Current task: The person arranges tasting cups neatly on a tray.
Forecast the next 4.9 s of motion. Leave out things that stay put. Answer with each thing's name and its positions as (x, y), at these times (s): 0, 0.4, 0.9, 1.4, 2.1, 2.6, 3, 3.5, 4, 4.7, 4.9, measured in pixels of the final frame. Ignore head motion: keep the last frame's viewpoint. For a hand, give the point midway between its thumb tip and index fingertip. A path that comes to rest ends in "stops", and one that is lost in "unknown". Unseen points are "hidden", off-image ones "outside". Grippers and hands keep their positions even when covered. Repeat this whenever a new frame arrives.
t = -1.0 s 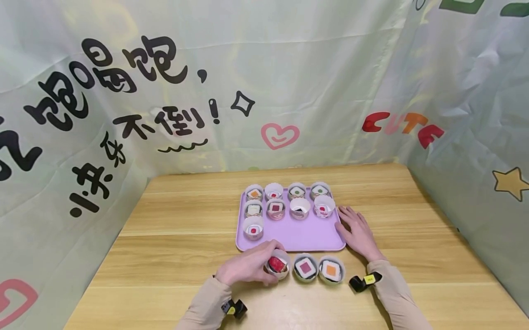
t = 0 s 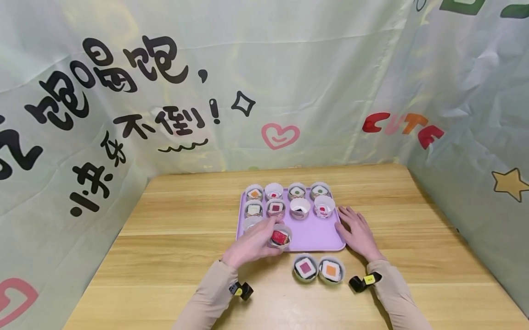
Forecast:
left hand: (287, 239) (285, 231) (283, 228) (284, 226) (285, 228) (284, 228) (284, 228) (283, 227) (281, 227) (274, 217) (264, 211)

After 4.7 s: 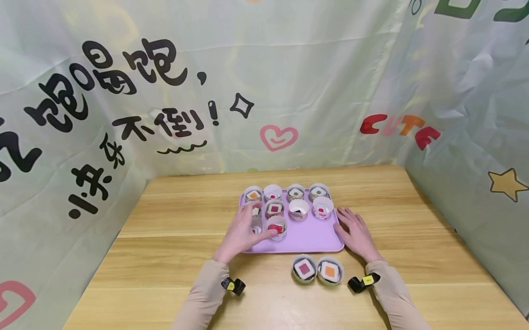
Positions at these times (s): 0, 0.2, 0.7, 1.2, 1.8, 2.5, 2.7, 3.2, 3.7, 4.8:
left hand: (272, 218) (263, 212) (239, 210) (243, 219) (243, 220) unknown
right hand: (341, 219) (341, 219) (341, 219) (341, 219) (341, 218) (339, 212) (328, 218) (305, 237) (298, 253) (303, 276)

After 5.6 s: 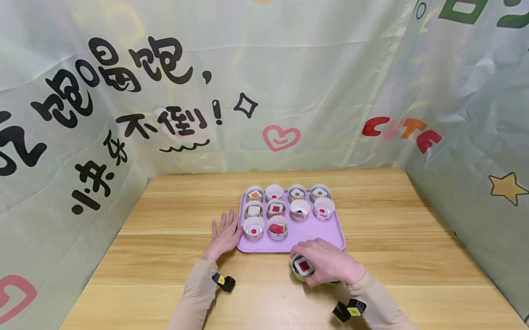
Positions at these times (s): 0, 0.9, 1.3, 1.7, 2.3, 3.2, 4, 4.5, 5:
clear tasting cup with purple-square packet: (303, 266) (311, 232) (308, 232) (305, 232) stops
right hand: (305, 273) (310, 234) (306, 233) (305, 233) (303, 231) (302, 229) (308, 231) (314, 242) (313, 260)

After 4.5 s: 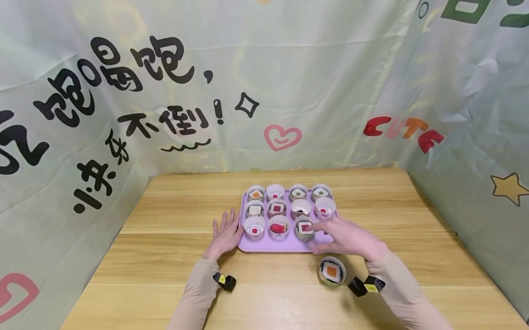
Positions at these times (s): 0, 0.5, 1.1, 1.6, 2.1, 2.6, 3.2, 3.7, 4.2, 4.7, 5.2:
clear tasting cup with orange-square packet: (332, 271) (332, 271) (332, 271) (332, 271) (332, 271) (331, 270) (327, 262) (332, 246) (332, 236) (330, 233) (330, 231)
right hand: (315, 242) (314, 259) (317, 273) (321, 277) (326, 279) (331, 279) (327, 270) (332, 254) (333, 243) (329, 232) (329, 230)

